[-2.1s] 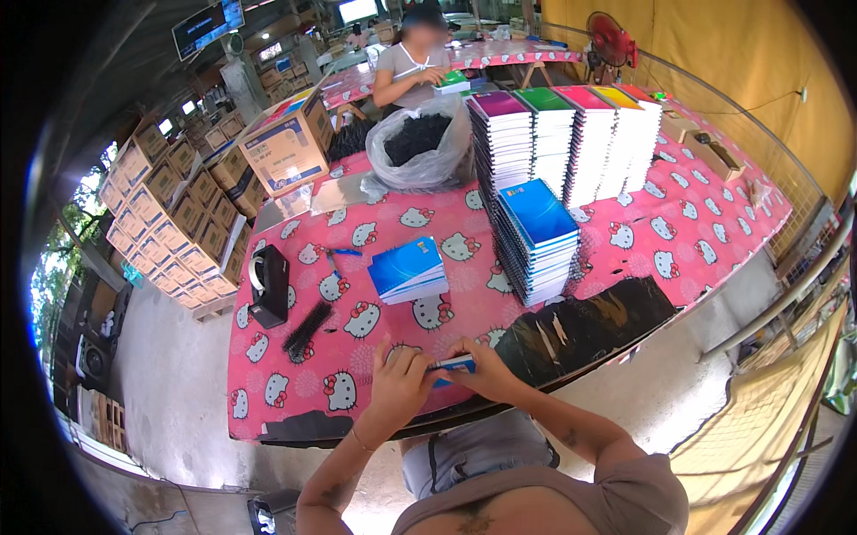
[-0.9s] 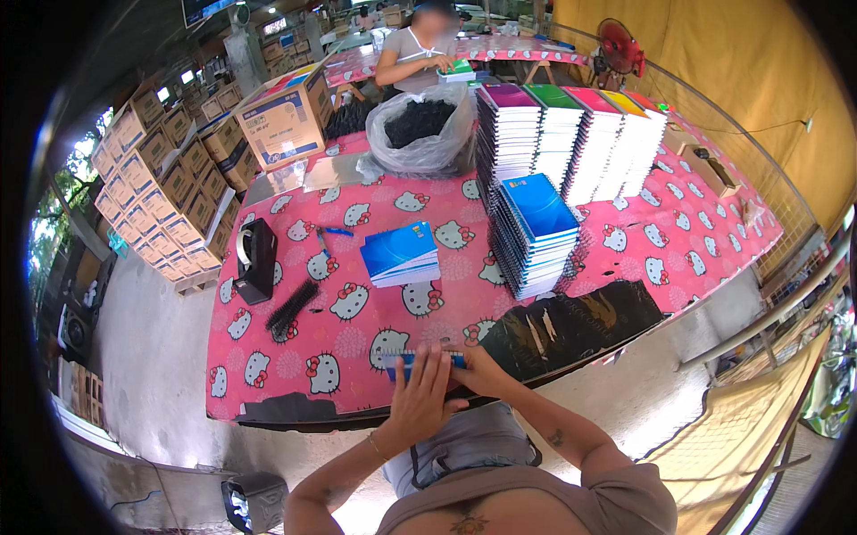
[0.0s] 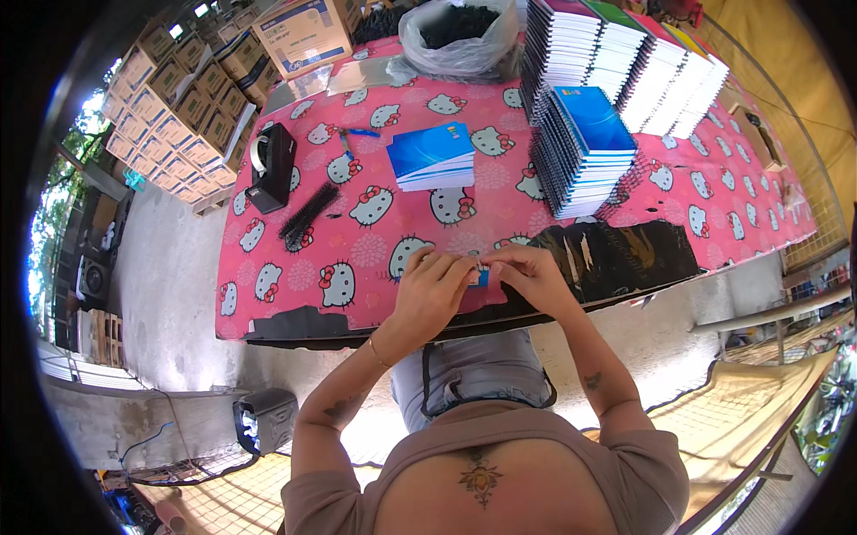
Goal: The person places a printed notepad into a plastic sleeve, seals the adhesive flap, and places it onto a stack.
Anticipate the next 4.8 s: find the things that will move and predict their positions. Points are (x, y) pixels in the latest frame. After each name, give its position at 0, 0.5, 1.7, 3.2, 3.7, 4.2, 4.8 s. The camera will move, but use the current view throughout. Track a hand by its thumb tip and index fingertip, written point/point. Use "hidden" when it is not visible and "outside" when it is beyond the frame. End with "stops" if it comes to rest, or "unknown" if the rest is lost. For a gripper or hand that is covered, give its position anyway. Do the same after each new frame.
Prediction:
blue notepad: (471, 276) (483, 249) (587, 114) (594, 119) stops
blue notepad: (430, 146) (430, 146) (430, 146) (464, 244) (462, 243) (463, 244) (460, 271)
black spiral coil: hidden hidden hidden hidden hidden (396, 238) (390, 256)
left hand: (474, 277)/(472, 263) (472, 254)/(476, 235) (581, 91)/(565, 95) (334, 209)/(327, 200) (340, 202)/(334, 192) (402, 243)/(399, 231) (420, 262)/(414, 249)
right hand: (492, 272)/(484, 258) (517, 244)/(522, 223) (584, 128)/(591, 115) (478, 250)/(478, 236) (475, 251)/(470, 236) (476, 251)/(472, 237) (474, 274)/(469, 261)

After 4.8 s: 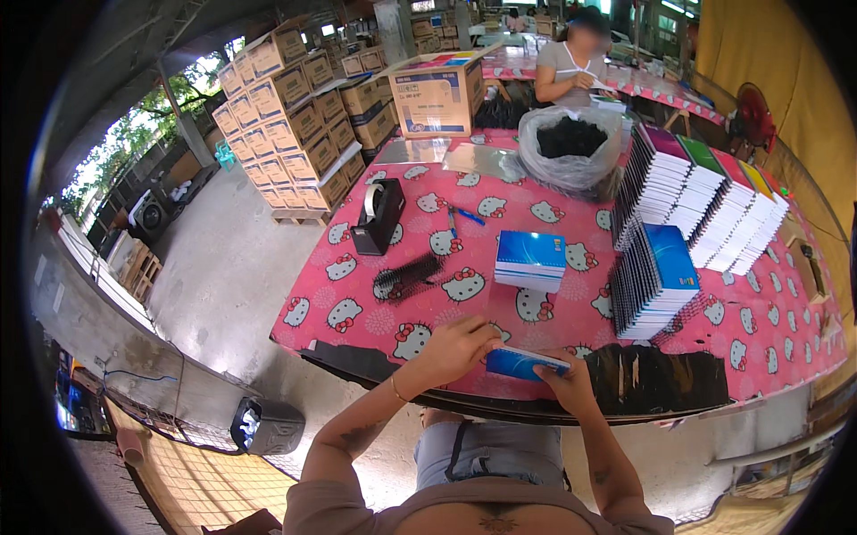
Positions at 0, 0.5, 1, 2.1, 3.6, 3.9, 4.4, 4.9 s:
blue notepad: (526, 364) (535, 368) (539, 366) (525, 361) (536, 363) (544, 370) (547, 361) (552, 360)
black spiral coil: (474, 334) (496, 325) (524, 340) (525, 350) hidden hidden hidden hidden
left hand: (498, 346)/(496, 334) (522, 385)/(509, 336) (526, 393)/(518, 339) (542, 400)/(534, 347) (539, 364)/(543, 350) (548, 366)/(552, 355) (550, 356)/(555, 345) (554, 363)/(562, 352)
right hand: (537, 369)/(536, 357) (540, 368)/(542, 357) (540, 366)/(541, 355) (534, 367)/(530, 354) (561, 363)/(556, 351) (568, 366)/(566, 361) (575, 361)/(575, 358) (571, 354)/(575, 349)

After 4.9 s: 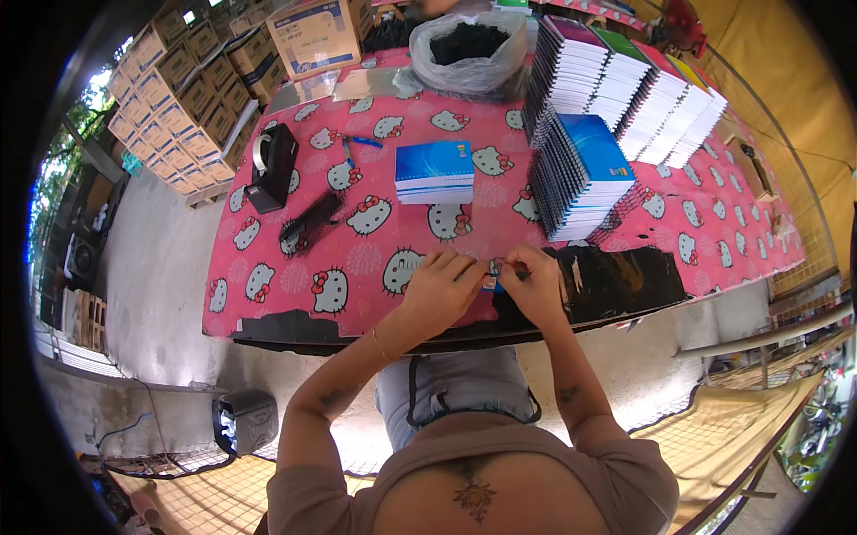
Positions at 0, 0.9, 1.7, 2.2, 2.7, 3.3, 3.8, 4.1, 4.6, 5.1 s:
blue notepad: (479, 277) (596, 144) stops
blue notepad: (434, 159) (434, 159) (430, 158) (471, 211) (472, 249) (475, 258) (456, 263) stops
black spiral coil: hidden hidden hidden hidden hidden hidden hidden hidden (371, 247) (393, 258)
left hand: (482, 280)/(488, 267) (575, 103)/(570, 81) (422, 180)/(426, 167) (444, 202)/(446, 192) (446, 227)/(444, 221) (436, 238)/(431, 202) (347, 223)/(344, 205) (344, 220)/(338, 213) (390, 246)/(388, 229) (407, 261)/(403, 248)
right hand: (500, 267)/(503, 260) (618, 144)/(627, 124) (492, 254)/(485, 233) (494, 215)/(504, 190) (484, 250)/(493, 237) (482, 267)/(490, 243) (471, 262)/(474, 240) (469, 265)/(470, 244) (469, 268)/(466, 255) (469, 265)/(464, 253)

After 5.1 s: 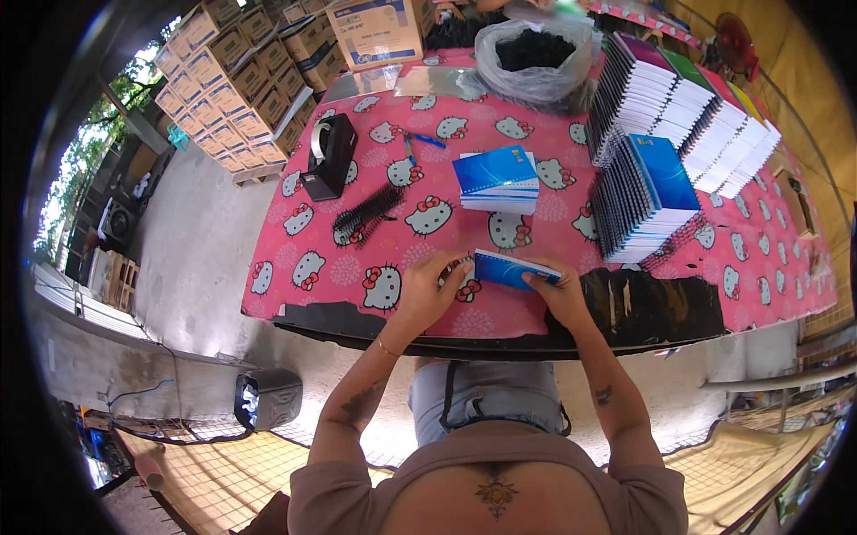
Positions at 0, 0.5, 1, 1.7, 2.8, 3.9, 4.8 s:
blue notepad: (516, 272) (515, 278) (514, 285) (516, 279) (517, 289) (517, 294) (669, 139)
black spiral coil: (453, 262) (449, 261) (471, 256) (508, 256) (513, 281) hidden hidden
left hand: (466, 266)/(463, 253) (468, 273)/(469, 257) (502, 285)/(471, 231) (516, 331)/(509, 273) (527, 296)/(521, 259) (523, 288)/(513, 282) (638, 168)/(665, 155)
right hand: (525, 277)/(521, 264) (525, 286)/(522, 272) (517, 289)/(516, 273) (524, 285)/(522, 272) (515, 297)/(510, 283) (539, 294)/(536, 278) (684, 211)/(709, 188)

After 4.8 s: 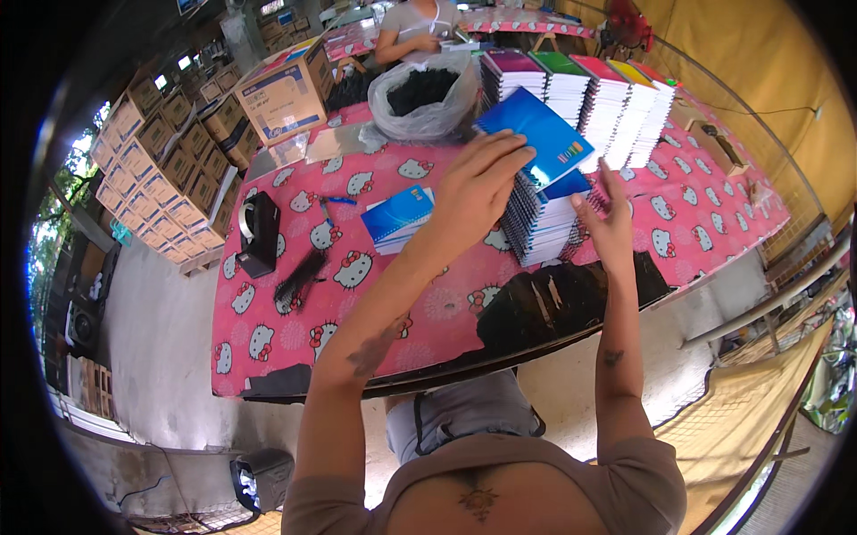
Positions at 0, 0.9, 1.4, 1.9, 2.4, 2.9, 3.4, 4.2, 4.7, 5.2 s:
blue notepad: (533, 136) (543, 164) stops
blue notepad: (398, 213) (396, 205) (452, 293) (450, 296) (446, 299) (445, 298) (445, 299) (446, 307) stops
left hand: (509, 173)/(530, 153) (393, 236)/(396, 221) (430, 292)/(438, 270) (313, 273)/(303, 267) (388, 309)/(386, 299) (387, 296)/(392, 294) (395, 302)/(395, 300) (403, 302)/(402, 293) (400, 308)/(399, 297) (396, 305)/(405, 307)
right hand: (575, 196)/(596, 166) (528, 270)/(524, 255) (457, 294)/(463, 263) (458, 300)/(458, 289) (454, 305)/(449, 290) (454, 305)/(449, 292) (453, 305)/(448, 293) (454, 310)/(449, 297) (451, 317)/(447, 304) (452, 320)/(447, 307)

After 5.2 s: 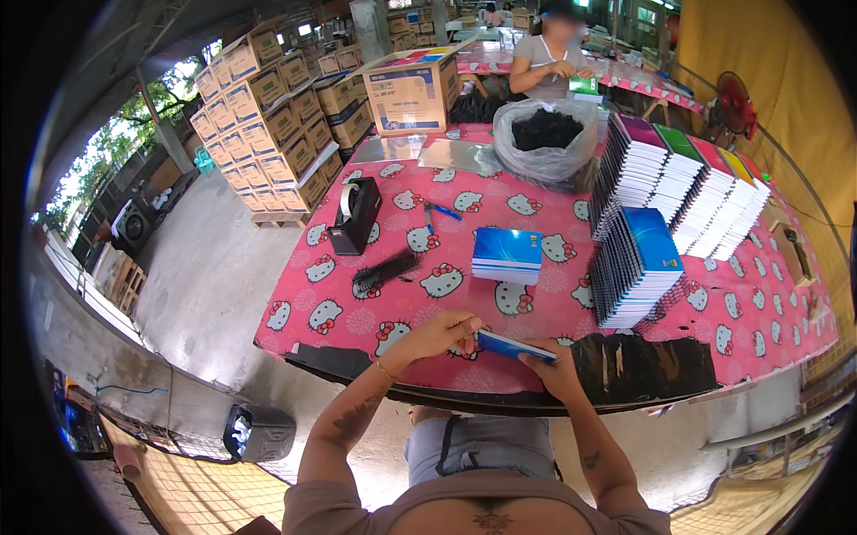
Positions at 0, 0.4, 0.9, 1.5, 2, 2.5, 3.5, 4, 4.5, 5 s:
blue notepad: (516, 348) (515, 350) (517, 347) (513, 347) (503, 354) (514, 350) (519, 352) (516, 356) (618, 298) (649, 235)
black spiral coil: (458, 328) (459, 332) (476, 317) (489, 321) (493, 339) (509, 342) hidden hidden hidden hidden
left hand: (477, 327)/(483, 331) (483, 339)/(487, 326) (499, 352)/(486, 315) (504, 374)/(485, 320) (506, 355)/(483, 298) (522, 359)/(512, 311) (519, 352)/(520, 339) (515, 358)/(515, 345) (618, 269)/(637, 241) (633, 194)/(632, 184)
right hand: (522, 358)/(522, 345) (521, 357)/(520, 345) (520, 352)/(522, 341) (512, 347)/(510, 336) (498, 361)/(497, 352) (513, 355)/(509, 341) (529, 359)/(525, 341) (530, 357)/(537, 350) (628, 303)/(632, 266) (664, 235)/(670, 223)

